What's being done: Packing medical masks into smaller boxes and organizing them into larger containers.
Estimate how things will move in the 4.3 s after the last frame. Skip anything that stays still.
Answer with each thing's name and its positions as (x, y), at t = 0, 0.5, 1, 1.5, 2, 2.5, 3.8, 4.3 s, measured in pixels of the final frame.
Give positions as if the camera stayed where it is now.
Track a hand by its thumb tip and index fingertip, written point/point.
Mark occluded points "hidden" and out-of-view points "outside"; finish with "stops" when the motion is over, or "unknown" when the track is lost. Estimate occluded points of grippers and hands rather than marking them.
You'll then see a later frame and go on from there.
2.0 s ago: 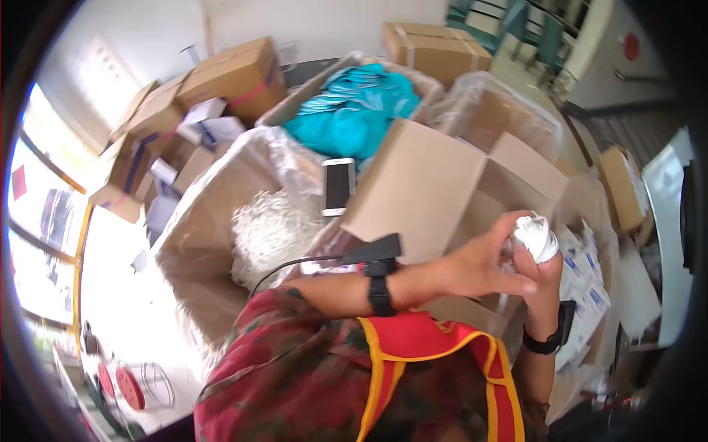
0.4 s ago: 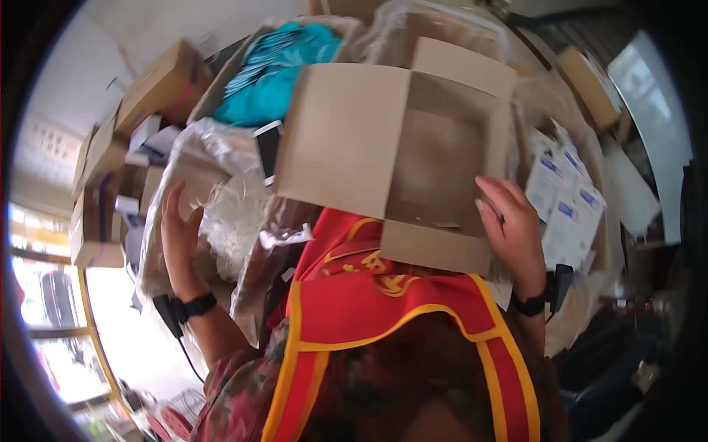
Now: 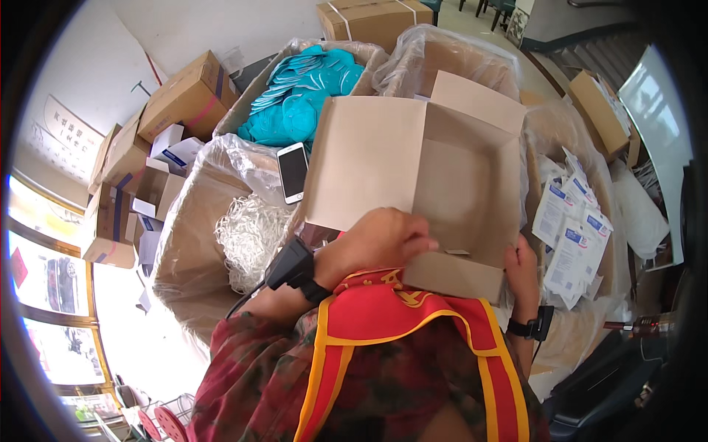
empty white cardboard mask box: (459, 193) (484, 162) (497, 173) (460, 130) (448, 122) (400, 129) hidden hidden
left hand: (422, 235)/(413, 230) (389, 231)/(413, 225) (422, 231)/(455, 178) (435, 171)/(412, 117) (388, 128)/(366, 104) (379, 159)/(383, 135) (325, 142)/(324, 141) (282, 114)/(285, 110)
right hand: (507, 246)/(507, 231) (555, 210)/(542, 198) (555, 170)/(534, 163) (527, 195)/(536, 172) (527, 178)/(542, 147) (469, 198)/(447, 162) (511, 206)/(515, 195) unknown

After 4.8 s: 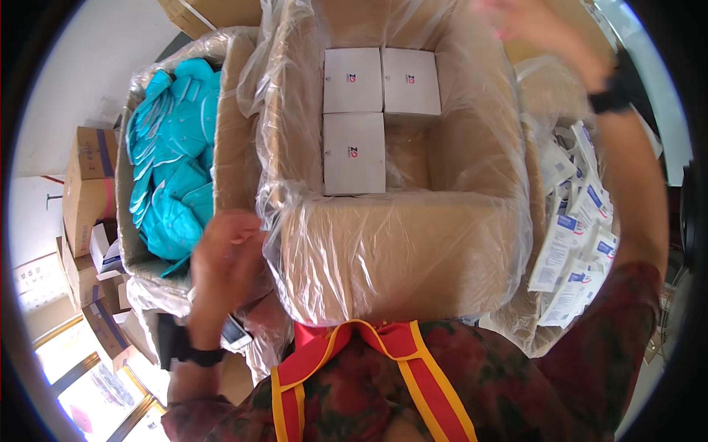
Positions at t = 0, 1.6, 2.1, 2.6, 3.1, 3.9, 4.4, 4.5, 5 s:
white ZD box of packaged masks: (354, 152) (345, 147) (343, 144) (314, 123) (57, 304) outside outside outside outside
left hand: (250, 241)/(246, 227) (324, 235)/(315, 217) (323, 236)/(316, 217) (324, 230)/(315, 213) (322, 221)/(309, 194) (298, 213)/(279, 187) (456, 323)/(478, 293) (454, 320)/(475, 290) (462, 317)/(483, 290)
right hand: (483, 12)/(484, 18) (368, 122)/(375, 117) (361, 115)/(369, 113) (353, 89)/(366, 89) outside (396, 416)/(395, 406) (483, 328)/(491, 300) (480, 315)/(485, 296) (489, 302)/(489, 294)

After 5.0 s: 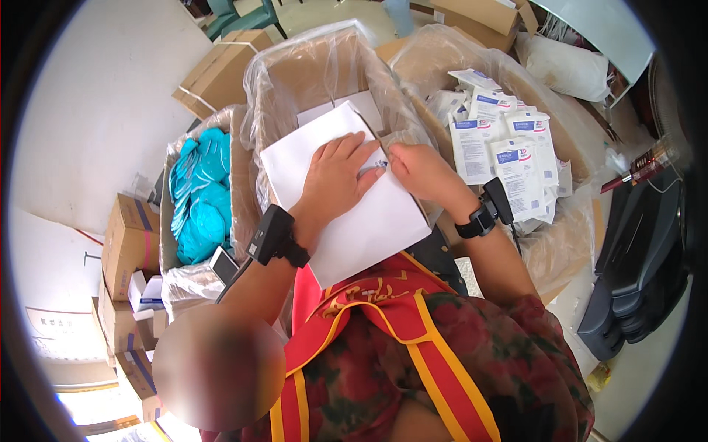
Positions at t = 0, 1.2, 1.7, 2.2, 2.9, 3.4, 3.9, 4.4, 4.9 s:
white ZD box of packaged masks: (345, 197) (343, 203) (334, 208) (335, 204) (346, 185) (346, 179) (339, 181) (341, 184) (342, 191)
left hand: (376, 172)/(375, 145) (395, 183)/(376, 171) (387, 188)/(355, 180) (247, 218)/(228, 214) (296, 202)/(273, 183) (288, 192)/(282, 200) (281, 196)/(277, 203) (289, 204)/(285, 205) (295, 208)/(289, 203)
right hand: (392, 159)/(397, 161) (400, 160)/(404, 160) (396, 161)/(396, 156) (400, 155)/(401, 154) (413, 155)/(417, 158) (407, 152)/(411, 156) (395, 153)/(397, 154) (398, 160)/(404, 163) (356, 147)/(348, 113)

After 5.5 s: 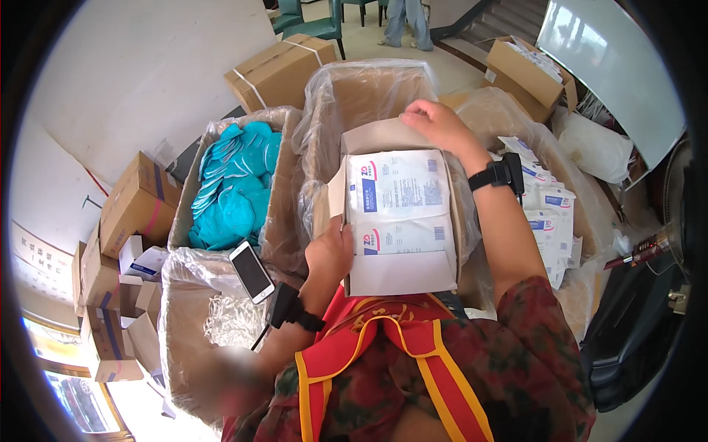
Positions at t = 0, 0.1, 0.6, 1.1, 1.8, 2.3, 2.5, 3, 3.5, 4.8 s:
left hand: (346, 227)/(339, 224) (347, 228)/(340, 222) (349, 229)/(342, 223) (350, 231)/(344, 226) (350, 232)/(342, 224) (346, 178)/(342, 159) (375, 166)/(367, 148) stops
right hand: (404, 122)/(408, 120) (404, 113)/(407, 109) (381, 118)/(392, 122) (364, 131)/(383, 136) (366, 159)/(380, 156) (364, 163)/(381, 170) (370, 164)/(379, 162) (404, 270)/(411, 259) (408, 317)/(407, 309) (406, 307)/(408, 300)

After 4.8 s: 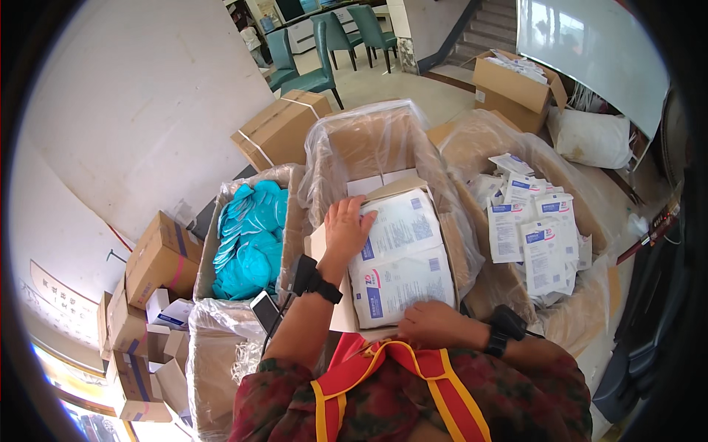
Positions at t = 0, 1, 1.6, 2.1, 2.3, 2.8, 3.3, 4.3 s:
white printed mask packet: (396, 227) (396, 227) (391, 238) (393, 236) (394, 238) (388, 252) (405, 288) (399, 303)
left hand: (372, 215)/(361, 198) (363, 248)/(351, 220) (390, 288)/(383, 264) (389, 289)/(385, 268) (389, 292)/(385, 269) (348, 248)/(328, 217) (373, 273)/(370, 255) (375, 266)/(374, 270)
right hand: (412, 337)/(414, 330) (431, 315)/(444, 309) (388, 225)/(381, 209) (385, 220)/(382, 204) (383, 220)/(388, 206) (388, 232)/(391, 214) (405, 270)/(407, 254) (383, 280)/(396, 272)

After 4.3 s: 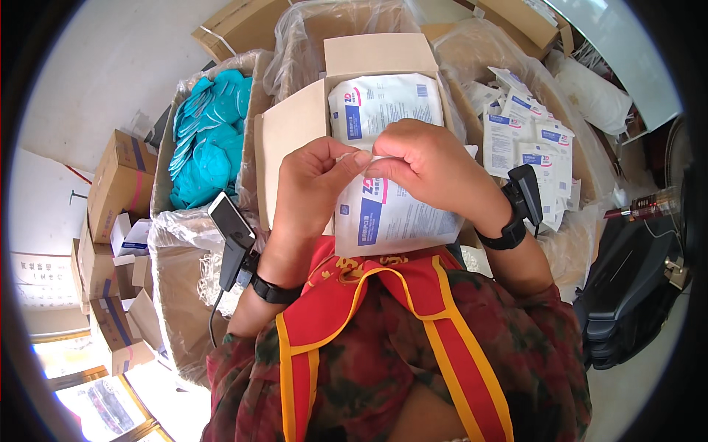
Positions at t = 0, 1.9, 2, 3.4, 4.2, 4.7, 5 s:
white printed mask packet: (396, 204) (403, 224) (403, 224) (519, 105) stops
teal folded mask: hidden hidden hidden (404, 141) (363, 186) (354, 219) (360, 210)
plastic-lined carton of mask wrappers: (523, 141) (523, 141) (523, 141) (523, 141) (523, 141) (526, 157) (520, 159)
left hand: (363, 153)/(360, 158) (374, 229)/(389, 196) (374, 231)/(387, 198) (364, 155)/(364, 123) (320, 142)/(313, 124) (332, 122)/(325, 148) (342, 117)/(334, 142)
right hand: (373, 171)/(389, 163) (380, 211)/(383, 202) (379, 213)/(381, 202) (509, 128)/(510, 92) (482, 174)/(484, 164) (494, 219)/(500, 212) (473, 223)/(481, 217)

